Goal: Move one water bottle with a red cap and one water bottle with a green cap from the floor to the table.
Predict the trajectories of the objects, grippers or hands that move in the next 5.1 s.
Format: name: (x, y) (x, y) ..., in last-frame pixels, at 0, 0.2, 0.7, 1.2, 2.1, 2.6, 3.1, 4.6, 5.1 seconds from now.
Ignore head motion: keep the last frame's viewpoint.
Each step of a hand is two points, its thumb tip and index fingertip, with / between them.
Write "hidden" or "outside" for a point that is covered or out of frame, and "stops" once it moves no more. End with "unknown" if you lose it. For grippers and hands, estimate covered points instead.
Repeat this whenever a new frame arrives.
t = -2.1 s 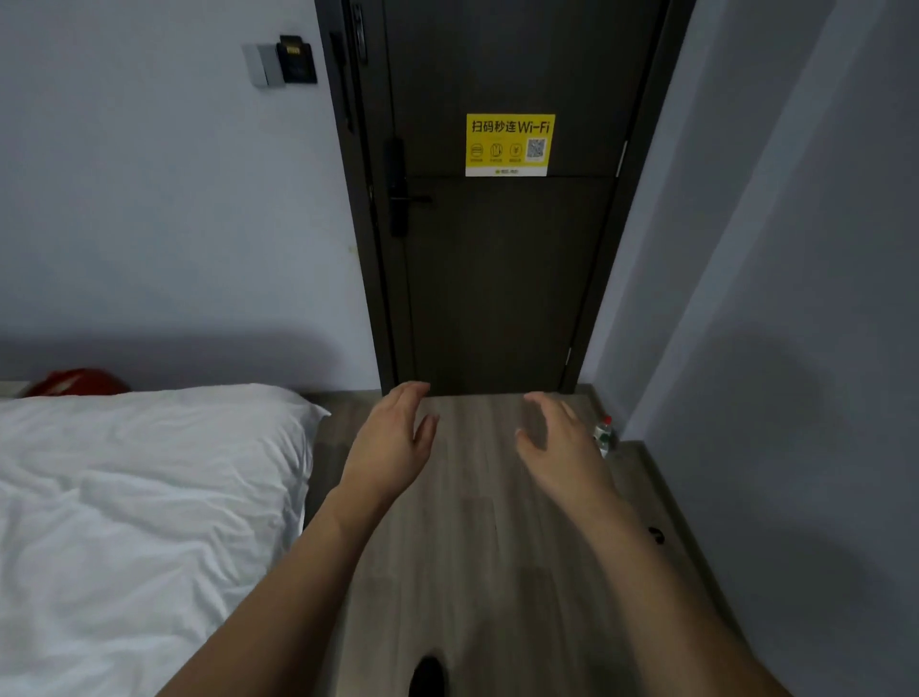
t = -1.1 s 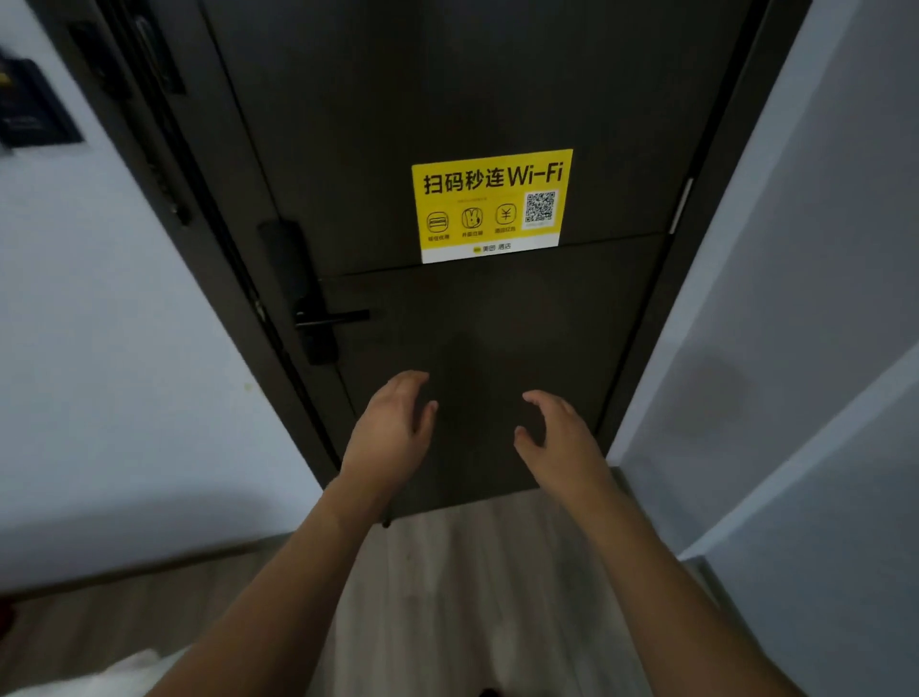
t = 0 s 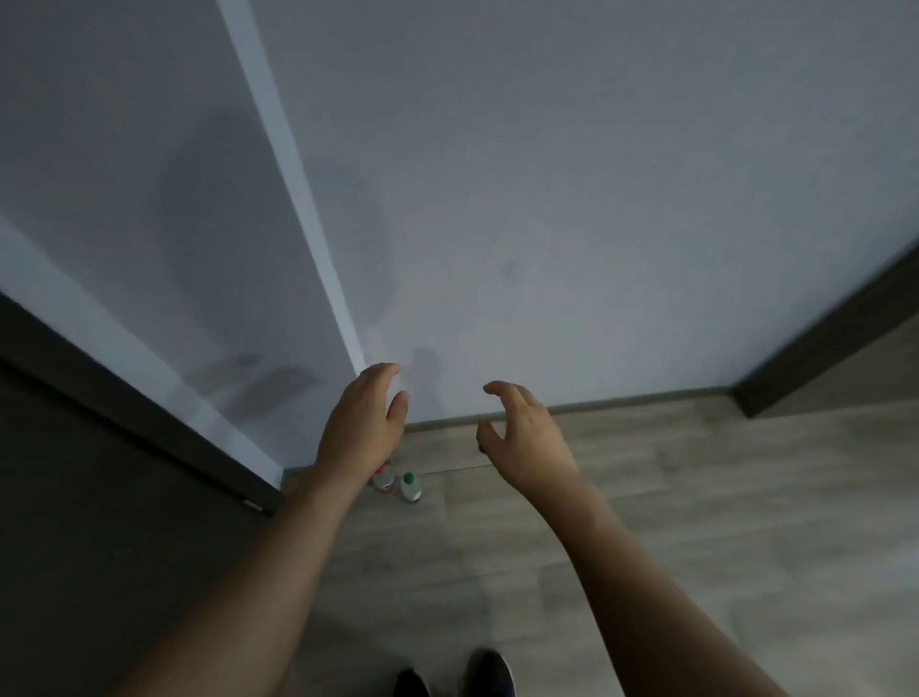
red-capped water bottle: (382, 477) (382, 477) (382, 477) (381, 483) (322, 388) (489, 396) outside outside outside
green-capped water bottle: (411, 489) (411, 489) (411, 489) (411, 488) (454, 409) (631, 460) outside outside outside
left hand: (404, 389)/(396, 362) (378, 395)/(370, 373) (388, 468)/(372, 453) (383, 473)/(379, 471) (295, 305)/(286, 309) (507, 317)/(490, 325) outside outside outside
right hand: (484, 424)/(487, 386) (451, 423)/(455, 394) (401, 476)/(412, 457) (404, 479)/(406, 475) (445, 338)/(454, 352) (647, 386)/(655, 410) outside outside outside

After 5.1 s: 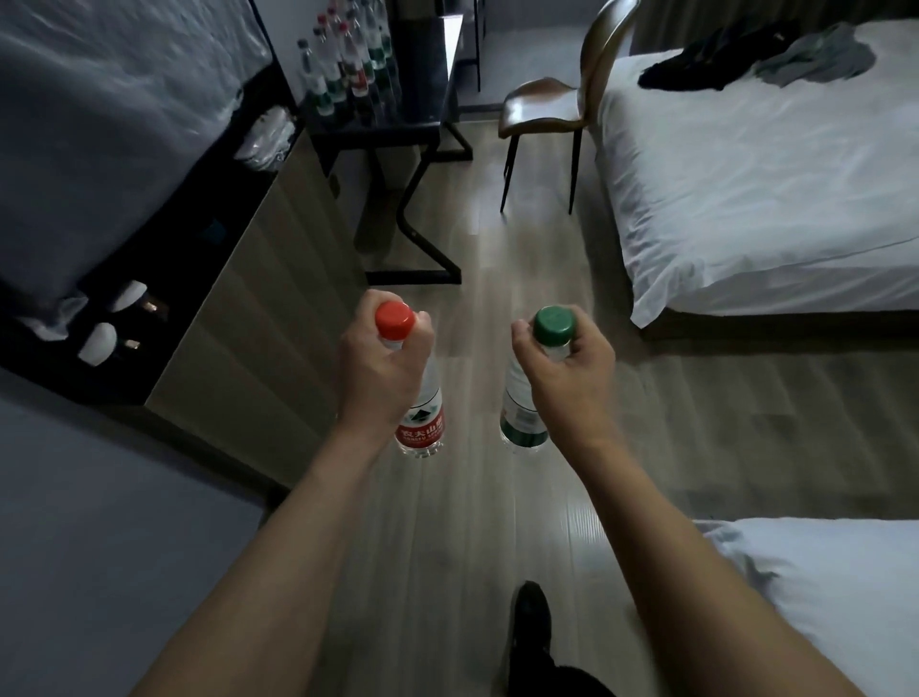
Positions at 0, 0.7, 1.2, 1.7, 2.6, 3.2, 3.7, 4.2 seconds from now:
red-capped water bottle: (412, 384) (455, 203) (454, 107) (487, 55) outside outside outside outside
green-capped water bottle: (534, 382) (535, 208) (522, 122) (543, 61) outside outside outside outside
left hand: (419, 308)/(408, 317) (462, 141)/(455, 142) (460, 53)/(454, 51) (495, 8)/(490, 7) outside outside outside outside
right hand: (515, 320)/(529, 336) (525, 150)/(532, 158) (514, 64)/(520, 73) (537, 10)/(542, 17) outside outside outside outside

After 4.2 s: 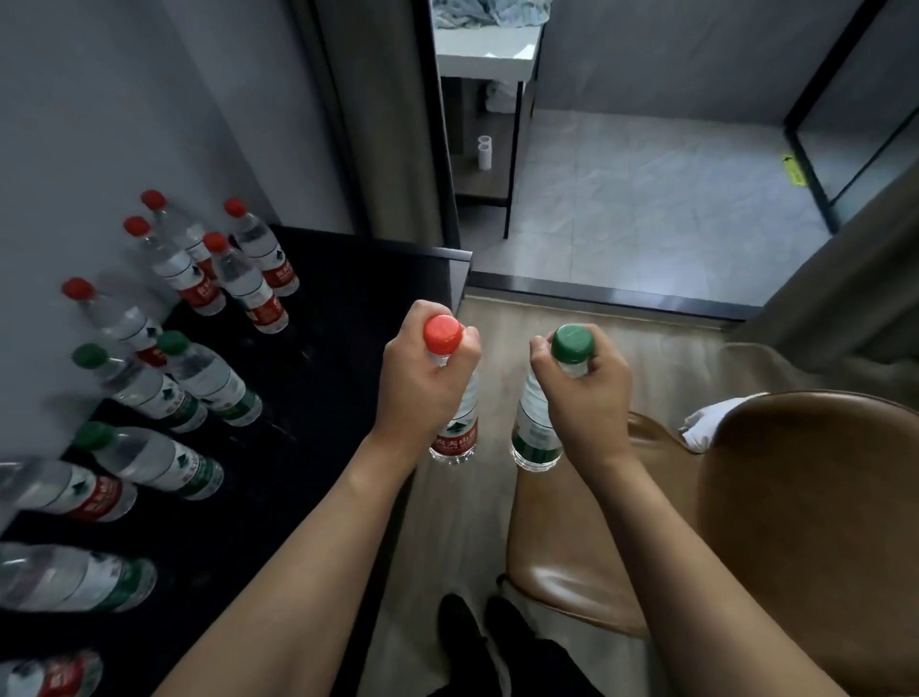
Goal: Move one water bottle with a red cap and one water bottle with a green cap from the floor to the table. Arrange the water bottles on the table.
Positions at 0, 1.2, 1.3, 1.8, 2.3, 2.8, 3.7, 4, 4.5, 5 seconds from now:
red-capped water bottle: (452, 394) (29, 657) (27, 655) (105, 651) (96, 649) (100, 650) (107, 644) stops
green-capped water bottle: (547, 401) (127, 522) (119, 522) (158, 539) (147, 544) stops
left hand: (470, 327)/(457, 333) outside outside (12, 634)/(3, 652) (37, 626)/(33, 645) (46, 621)/(41, 628) outside outside outside outside
right hand: (538, 339)/(547, 354) outside outside (49, 564)/(68, 553) (70, 569)/(80, 565) (75, 576)/(78, 568) outside outside outside outside

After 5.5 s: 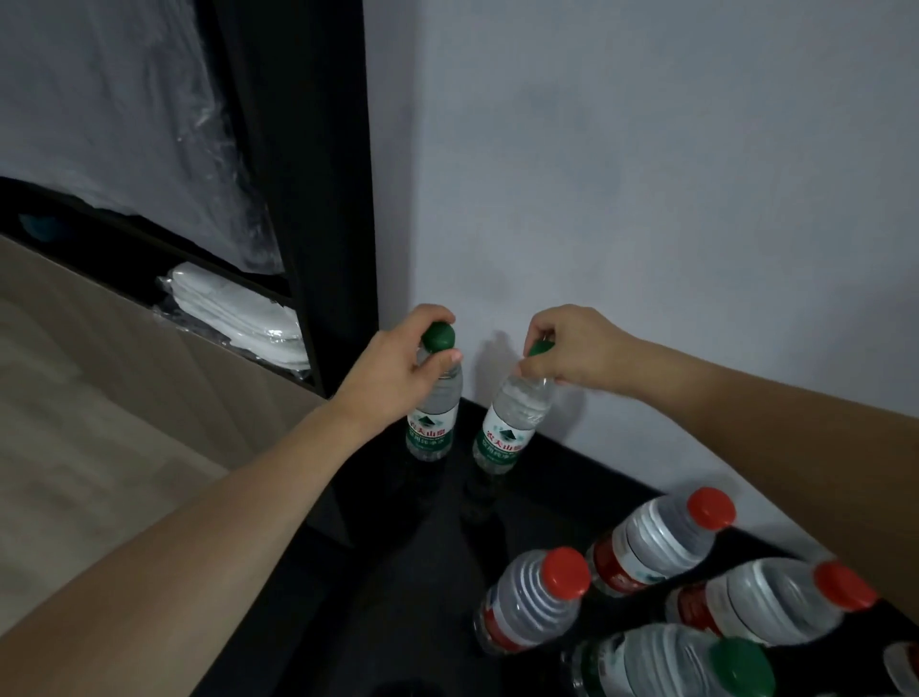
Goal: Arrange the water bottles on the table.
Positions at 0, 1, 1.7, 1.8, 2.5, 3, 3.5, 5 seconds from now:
green-capped water bottle: (435, 395) (402, 344) (400, 341) (400, 341) (403, 350) stops
green-capped water bottle: (514, 410) (446, 363) (433, 354) (433, 355) (451, 377) stops
left hand: (457, 354)/(454, 322) (420, 302)/(419, 277) (414, 295)/(408, 279) (414, 296)/(409, 279) (444, 313)/(432, 253) (575, 464)/(568, 384) outside unknown
right hand: (519, 369)/(528, 359) (453, 329)/(453, 319) (439, 312)/(448, 309) (439, 311)/(451, 308) (500, 333)/(502, 277) (670, 498)/(679, 403) outside unknown

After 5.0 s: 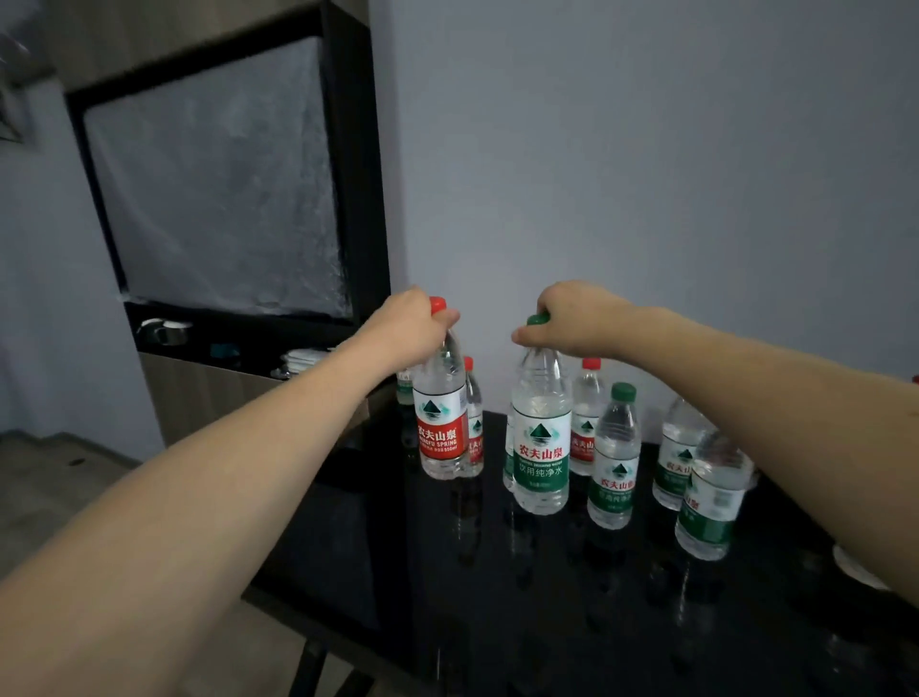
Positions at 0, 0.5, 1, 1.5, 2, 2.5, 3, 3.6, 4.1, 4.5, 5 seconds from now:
red-capped water bottle: (439, 394) (418, 256) (452, 326) (456, 349) (452, 351) (450, 347) (452, 359) stops
green-capped water bottle: (541, 418) (487, 271) (484, 337) (492, 364) (479, 358) (473, 361) (475, 369) stops
red-capped water bottle: (470, 420) (470, 420) (470, 420) (470, 420) (470, 420) (470, 420) (470, 420) (470, 420) (470, 420) (467, 416) (462, 400)
green-capped water bottle: (513, 446) (513, 446) (513, 446) (513, 446) (513, 446) (513, 446) (513, 446) (513, 446) (513, 446) (523, 430) (530, 412)
left hand: (456, 306)/(432, 319) (424, 191)/(407, 199) (463, 301)/(456, 298) (462, 333)/(457, 330) (454, 336)/(452, 333) (453, 336)/(449, 335) (459, 308)/(447, 300) (457, 350)/(443, 339) (471, 369)/(456, 364) (475, 363)/(463, 362) (461, 338)/(459, 325)
right hand: (511, 333)/(553, 336) (473, 203)/(505, 213) (476, 309)/(493, 306) (490, 340)/(502, 331) (477, 335)/(490, 325) (468, 337)/(480, 331) (491, 321)/(496, 306) (522, 360)/(525, 329) (529, 379)/(536, 360) (515, 380)/(527, 375) (511, 350)/(544, 353)

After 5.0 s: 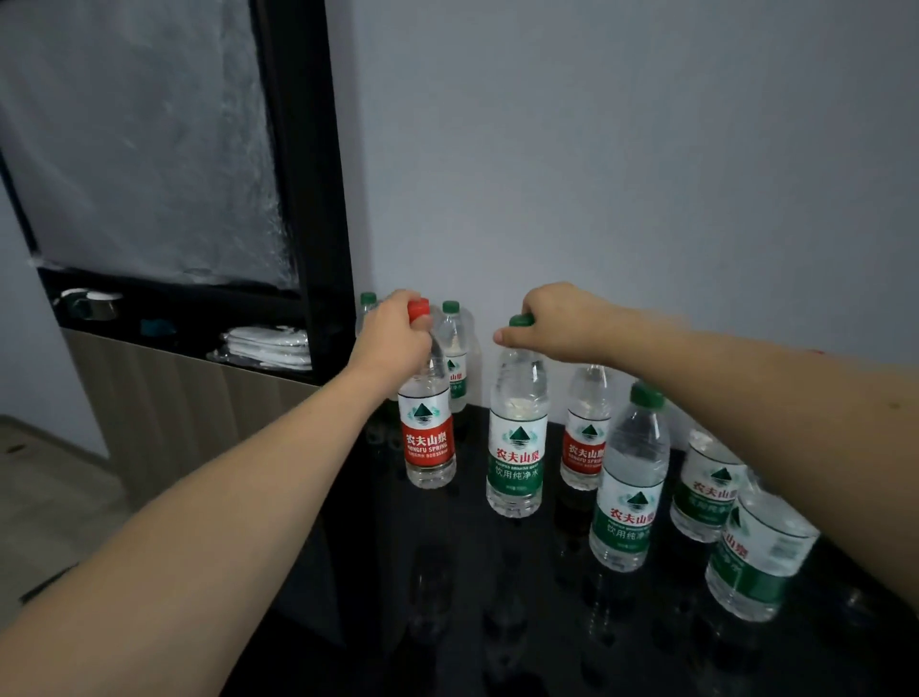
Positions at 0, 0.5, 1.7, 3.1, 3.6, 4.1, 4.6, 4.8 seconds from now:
red-capped water bottle: (427, 398) (432, 271) (479, 362) (496, 351) stops
green-capped water bottle: (517, 420) (510, 208) (507, 340) (525, 325) stops
red-capped water bottle: (517, 367) (517, 367) (517, 367) (517, 367) (517, 367) (531, 392) (549, 375) (548, 375)
red-capped water bottle: (586, 424) (586, 424) (586, 424) (586, 424) (586, 424) (595, 403) (590, 373) (584, 382)
left hand: (424, 315)/(422, 297) (431, 177)/(427, 156) (486, 314)/(489, 299) (464, 286)/(459, 275) (538, 337)/(525, 331) (545, 325)/(538, 322) (561, 318)/(557, 313) (558, 319)/(551, 313)
right hand: (491, 332)/(538, 337) (514, 111)/(553, 133) (507, 297)/(531, 301) (555, 273)/(581, 278) (582, 349)/(591, 341) (594, 350)/(610, 344) (591, 327)/(606, 323) (584, 337)/(598, 332)

